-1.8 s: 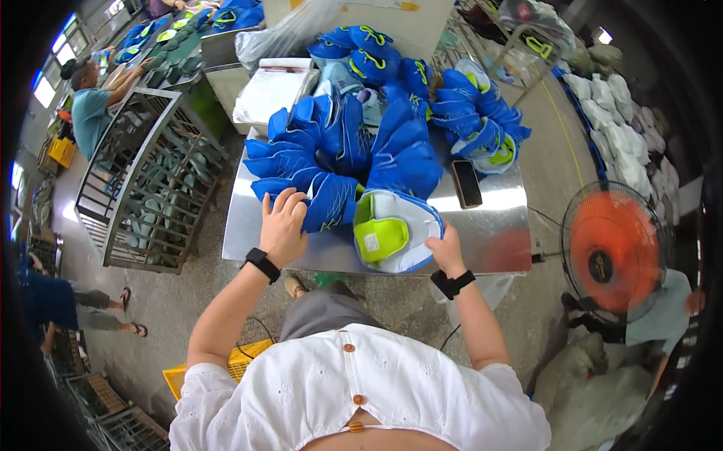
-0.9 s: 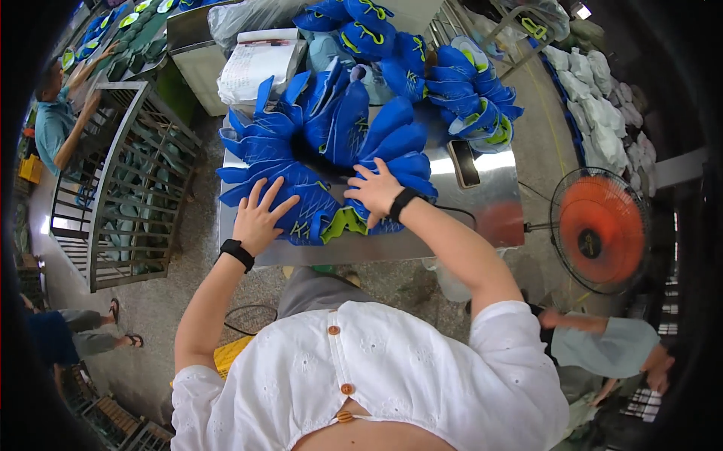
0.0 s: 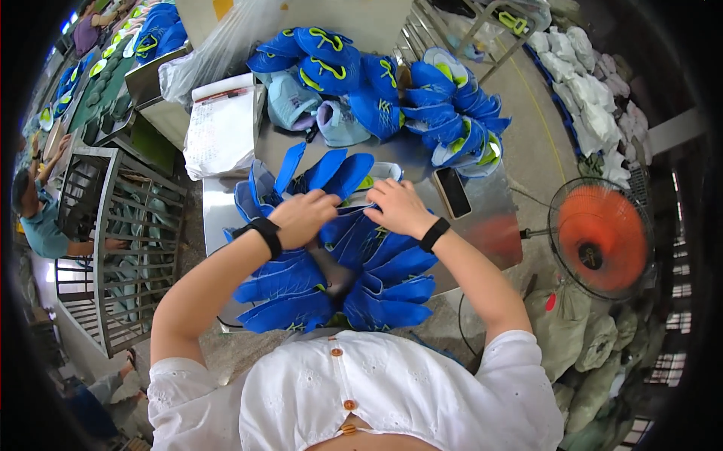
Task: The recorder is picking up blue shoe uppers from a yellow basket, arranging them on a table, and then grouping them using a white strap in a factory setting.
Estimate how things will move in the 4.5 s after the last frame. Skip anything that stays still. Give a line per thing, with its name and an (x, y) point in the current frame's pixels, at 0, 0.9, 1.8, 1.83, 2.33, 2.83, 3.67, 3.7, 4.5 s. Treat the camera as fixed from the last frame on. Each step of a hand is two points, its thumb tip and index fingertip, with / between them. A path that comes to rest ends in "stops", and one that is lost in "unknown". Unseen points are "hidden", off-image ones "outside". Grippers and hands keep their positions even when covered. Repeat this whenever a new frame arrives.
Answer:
stack of blue shoe uppers: (384, 257) (382, 271) (372, 256) (374, 256) (374, 252) (337, 267) (408, 242) (410, 244) (383, 238)
white strap: hidden (323, 209) (322, 212) (322, 212) (322, 213) (331, 242) (438, 153) (432, 155) (291, 170)
left hand: (320, 218)/(332, 214) (264, 209)/(264, 201) (299, 226)/(305, 215) (300, 226)/(305, 215) (302, 221)/(308, 215) (306, 223)/(309, 219) (286, 191)/(277, 198) (287, 189)/(280, 194) (291, 175)/(280, 183)
right hand: (367, 213)/(372, 200) (350, 246)/(346, 221) (311, 211)/(313, 200) (313, 212)/(316, 202) (328, 212)/(334, 203) (331, 265)/(349, 271) (449, 124)/(444, 126) (439, 125)/(435, 130) (301, 193)/(306, 179)

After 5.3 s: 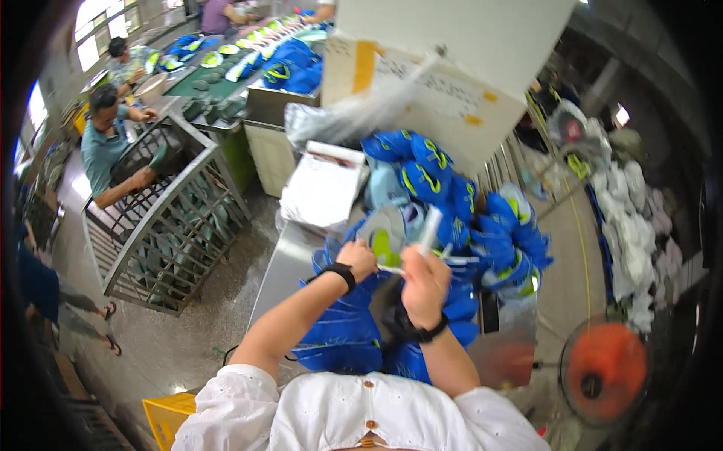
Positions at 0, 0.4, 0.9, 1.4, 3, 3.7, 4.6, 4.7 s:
stack of blue shoe uppers: (443, 325) (443, 325) (443, 325) (450, 331) (458, 318) (457, 353) (139, 207) (145, 183)
stack of blue shoe uppers: (341, 310) (340, 286) (333, 290) stops
white strap: (412, 257) (328, 325) (312, 233) (266, 231) stops
left hand: (373, 270)/(367, 266) (374, 251)/(370, 251) (279, 239)/(287, 233) (373, 390)/(383, 365) (431, 301)/(426, 267) (294, 354)/(283, 352) (126, 227)/(116, 220) (130, 205)/(120, 197)
right hand: (412, 251)/(406, 271) (323, 361)/(313, 333) (399, 391)/(401, 373) (401, 381)/(415, 361) (444, 360)/(460, 344) (412, 393)/(475, 366) (176, 286)/(209, 249) (175, 262)/(209, 225)

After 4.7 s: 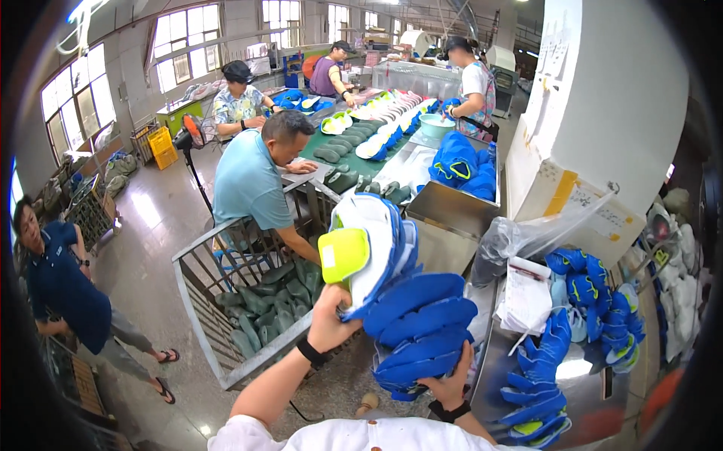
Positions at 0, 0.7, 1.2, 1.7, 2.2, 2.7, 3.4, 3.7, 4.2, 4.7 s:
stack of blue shoe uppers: (407, 299) (366, 192) (379, 166) (385, 135) (395, 137) (411, 157) (418, 173) (421, 156) stops
left hand: (357, 318)/(345, 307) (339, 208)/(329, 202) (357, 179)/(351, 175) (372, 149)/(364, 147) (379, 144)/(373, 141) (401, 155)/(398, 148) (410, 160)/(417, 156) (410, 148)/(414, 143) (418, 181)/(421, 179) (427, 200)/(430, 197)
right hand: (416, 383)/(466, 344) (410, 220)/(415, 178) (410, 162)/(403, 143) (418, 155)/(412, 126) (423, 155)/(418, 135) (426, 167)/(427, 165) (452, 84)/(444, 73) (473, 82)/(470, 69) (481, 94)/(473, 82) (450, 166)/(445, 157)

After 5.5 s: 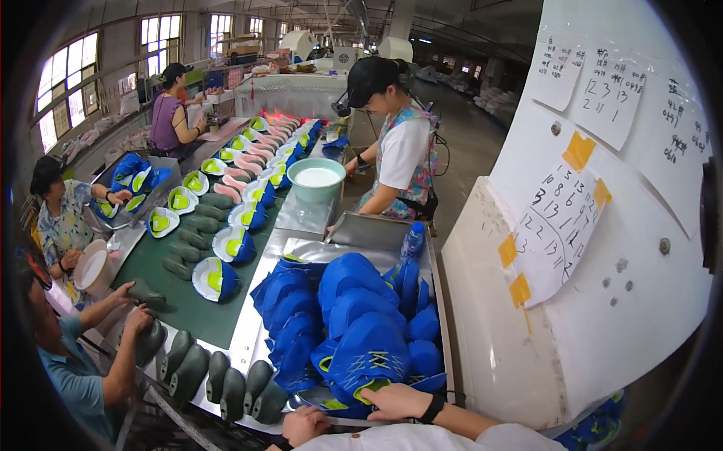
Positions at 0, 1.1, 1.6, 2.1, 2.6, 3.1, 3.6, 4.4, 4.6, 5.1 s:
left hand: (329, 425)/(327, 421) outside outside unknown
right hand: (369, 417)/(367, 399) outside unknown

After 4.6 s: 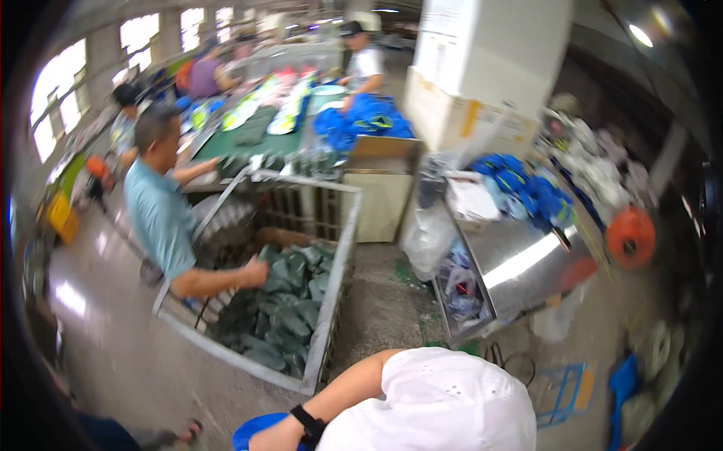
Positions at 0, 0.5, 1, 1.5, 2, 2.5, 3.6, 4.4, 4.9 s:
stack of blue shoe uppers: (262, 434) outside (187, 419) (129, 350) (112, 319) (94, 278) (82, 205) (115, 168) (138, 128)
white strap: (327, 446) outside (172, 418) (139, 368) (122, 320) (108, 276) hidden (102, 182) (129, 136)
left hand: (154, 439)/(159, 430) outside (149, 423)/(157, 422) (91, 355)/(96, 355) (80, 330)/(84, 331) (69, 261)/(74, 260) (71, 199)/(75, 198) (100, 181)/(100, 181) (132, 124)/(132, 125)
right hand: outside (230, 436)/(245, 437) (165, 391)/(170, 397) (113, 331)/(117, 336) (93, 270)/(93, 272) (89, 247)/(88, 251) (89, 179)/(86, 182) (115, 143)/(113, 145) (135, 118)/(135, 120)

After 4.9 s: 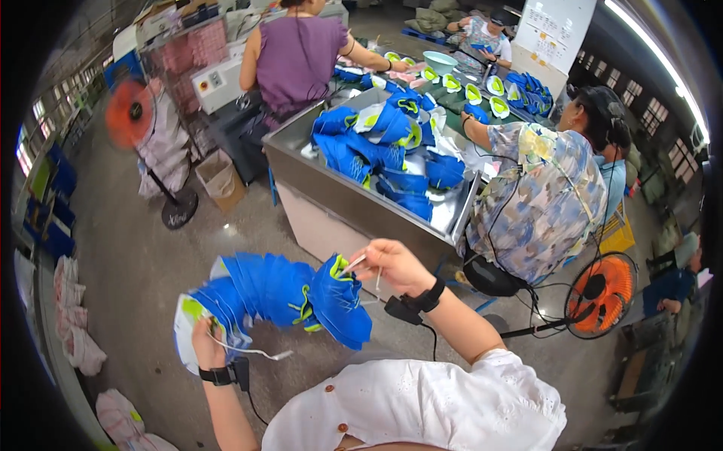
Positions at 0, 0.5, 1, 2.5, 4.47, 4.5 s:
stack of blue shoe uppers: (271, 295) (351, 88) (350, 70) (387, 114) hidden hidden
white strap: (249, 351) (300, 126) (297, 75) (465, 95) (511, 437) (515, 436)
left hand: (202, 319)/(207, 320) (249, 94)/(258, 95) (288, 66)/(297, 70) (325, 112)/(334, 102) (557, 417)/(550, 419) (562, 414)/(554, 414)
right hand: (369, 251)/(360, 260) (452, 137)/(439, 143) (452, 105)/(440, 109) (489, 83)/(485, 84) (470, 448)/(468, 448) (476, 448)/(475, 447)

